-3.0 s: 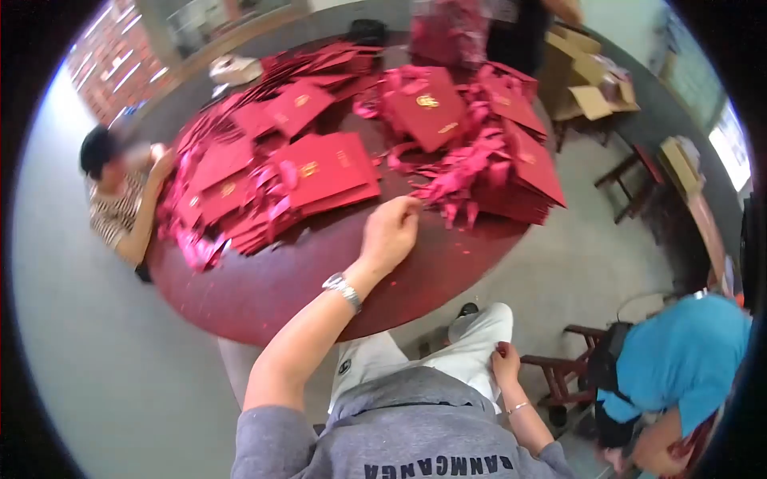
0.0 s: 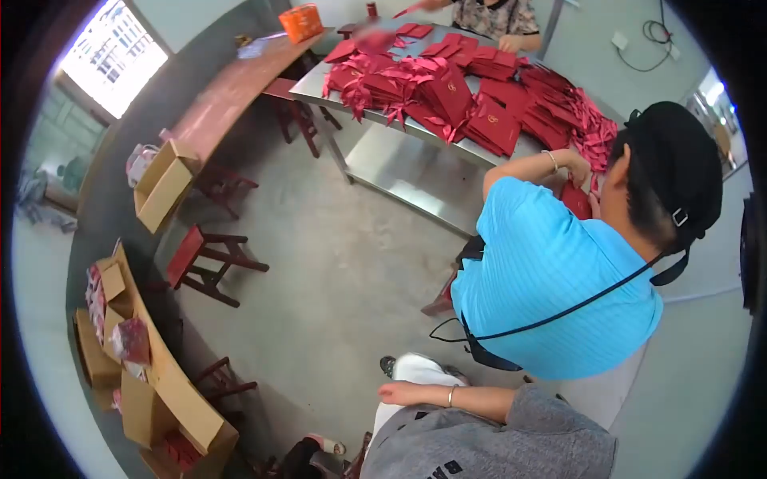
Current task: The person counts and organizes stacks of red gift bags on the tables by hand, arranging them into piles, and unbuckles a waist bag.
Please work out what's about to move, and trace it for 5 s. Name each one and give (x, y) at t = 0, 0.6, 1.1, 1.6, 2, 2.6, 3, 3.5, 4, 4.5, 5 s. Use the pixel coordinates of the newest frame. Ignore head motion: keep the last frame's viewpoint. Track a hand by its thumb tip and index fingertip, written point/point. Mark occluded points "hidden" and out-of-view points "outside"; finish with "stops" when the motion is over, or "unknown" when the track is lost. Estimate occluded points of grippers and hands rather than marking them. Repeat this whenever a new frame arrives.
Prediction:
bundle of red gift bags: (443, 93) (443, 93) (443, 93) (439, 87) (447, 77) (448, 87) (448, 75) (458, 87) (454, 94) hidden hidden

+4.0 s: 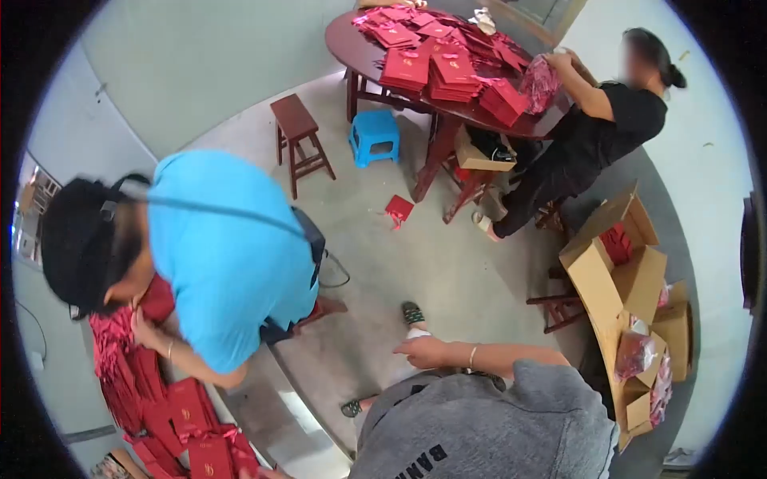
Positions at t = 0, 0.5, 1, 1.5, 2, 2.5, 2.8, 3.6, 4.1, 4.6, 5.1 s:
red gift bag with pink ribbon: (399, 208) (399, 208) (399, 208) (395, 207) (394, 201) (365, 133) (402, 69) (403, 72) (403, 71) (381, 68) hidden
stack of red gift bags: (405, 68) (405, 68) (405, 68) (405, 68) (405, 68) (405, 68) (405, 68) (403, 68) (403, 68) (382, 64) (389, 47)
left hand: (261, 467)/(249, 466) (407, 296)/(397, 290) (408, 265)/(396, 263) (407, 255)/(400, 256) (371, 217)/(375, 222) (356, 138)/(349, 138) (391, 68)/(381, 66) (391, 63)/(386, 70) (393, 59)/(386, 70) (372, 62)/(370, 65) (374, 60)/(375, 62)
right hand: (410, 358)/(393, 353) (459, 241)/(451, 238) (409, 219)/(407, 215) (401, 211)/(403, 210) (410, 184)/(404, 189) (405, 110)/(394, 120) (426, 72)/(420, 70) (412, 76)/(429, 71) (410, 80)/(426, 73) (395, 71)/(410, 69) (400, 43)/(410, 40)

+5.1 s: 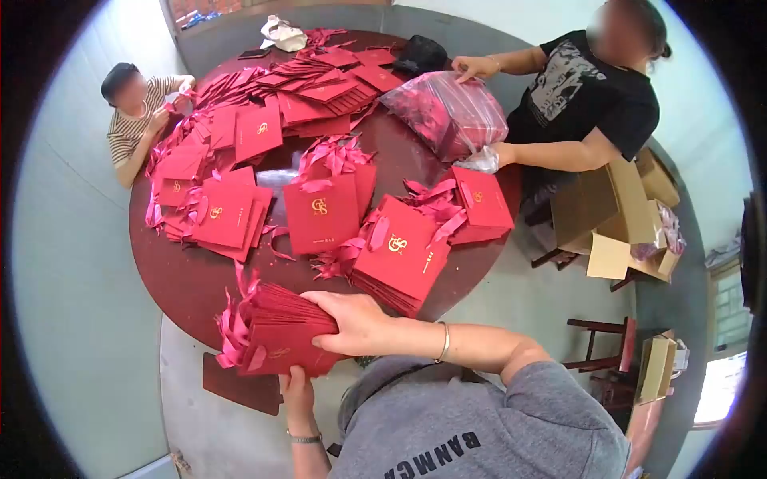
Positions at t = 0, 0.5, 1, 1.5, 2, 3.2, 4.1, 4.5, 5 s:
stack of red gift bags: (288, 332) (292, 329) (291, 325) (285, 326) (277, 333) (306, 324) stops
left hand: (292, 362)/(284, 344) (260, 357)/(234, 342) (273, 330)/(254, 301) (252, 333)/(235, 304) (232, 342)/(247, 298) (310, 356)/(269, 304) stops
right hand: (319, 345)/(305, 298) (327, 340)/(302, 305) (323, 346)/(291, 300) (321, 343)/(292, 298) (323, 344)/(289, 293) (360, 311)/(356, 280) (362, 317)/(354, 295) (363, 323)/(355, 305) (364, 330)/(353, 300)

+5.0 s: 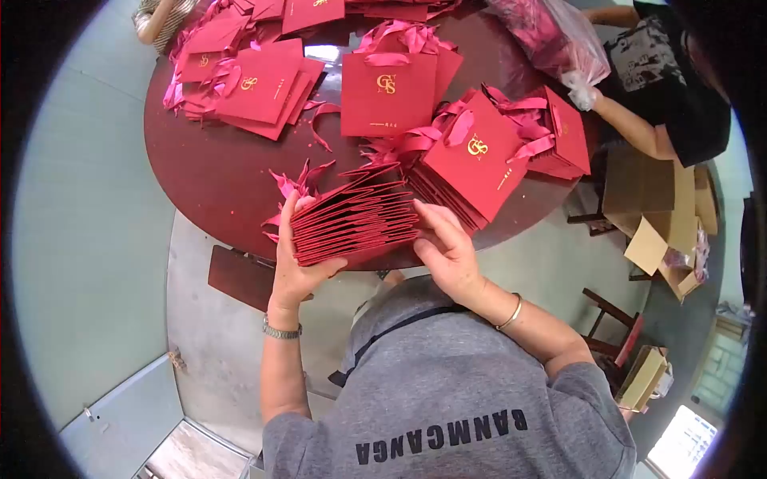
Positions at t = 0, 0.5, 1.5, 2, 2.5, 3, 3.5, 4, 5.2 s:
stack of red gift bags: (354, 220) (353, 220) (352, 219) (351, 227) (332, 213) (352, 185) (356, 194) stops
left hand: (349, 266)/(296, 190) (349, 265)/(296, 190) (349, 264)/(292, 191) (340, 261)/(298, 208) (328, 178)/(323, 126) (345, 213)/(314, 193) (354, 245)/(303, 246) (511, 323)/(490, 321) (550, 359)/(542, 362)
right hand: (420, 242)/(415, 202) (421, 244)/(416, 213) (419, 252)/(414, 209) (390, 263)/(374, 190) (371, 211)/(376, 195) (386, 203)/(387, 192) (473, 273)/(457, 260) (519, 321)/(506, 320) (373, 225)/(324, 248)

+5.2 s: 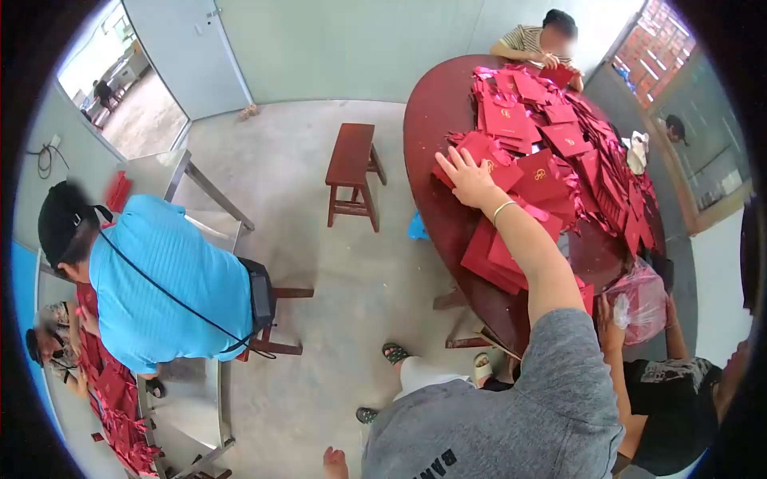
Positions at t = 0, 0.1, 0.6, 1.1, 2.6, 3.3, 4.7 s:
bundle of red gift bags: hidden hidden hidden (113, 429) (86, 410) (70, 407) (88, 417)
left hand: (334, 452)/(327, 446) (334, 451)/(327, 444) (352, 465)/(344, 462) outside (126, 437)/(123, 430) (84, 410)/(86, 405) (116, 430)/(113, 421)
right hand: (457, 189)/(439, 155) (456, 192)/(441, 155) (448, 173)/(451, 141) (315, 412)/(293, 407) (101, 388)/(92, 384) (93, 412)/(88, 411) (89, 385)/(95, 387)

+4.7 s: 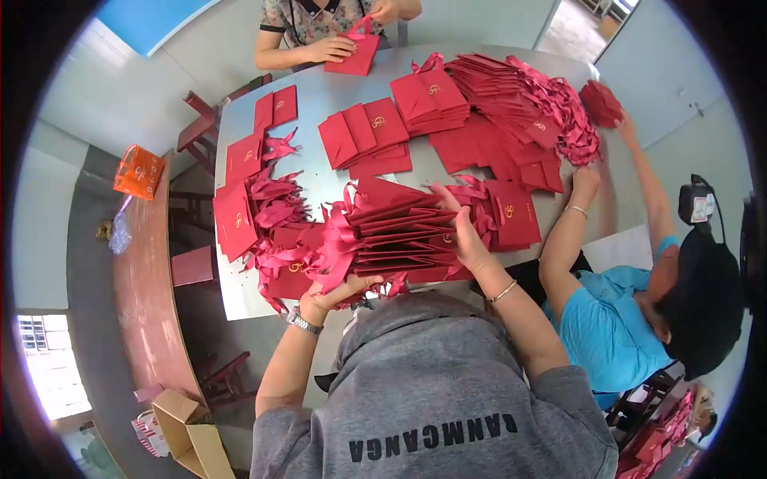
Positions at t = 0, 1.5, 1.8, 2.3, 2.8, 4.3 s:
bundle of red gift bags: (398, 235) (385, 226) (397, 236) (387, 232) (376, 238) (266, 242)
red gift bag with gold logo: (512, 216) (536, 196) (407, 199) hidden hidden hidden
left hand: (383, 282)/(377, 250) (367, 249)/(362, 232) (373, 259)/(367, 241) (374, 259)/(369, 238) (349, 249)/(349, 237) (252, 271)/(245, 251)
right hand: (467, 205)/(429, 188) (543, 205)/(557, 188) (443, 204)/(443, 189) (420, 230)/(411, 213) (454, 236)/(451, 193) (452, 183)/(447, 168)

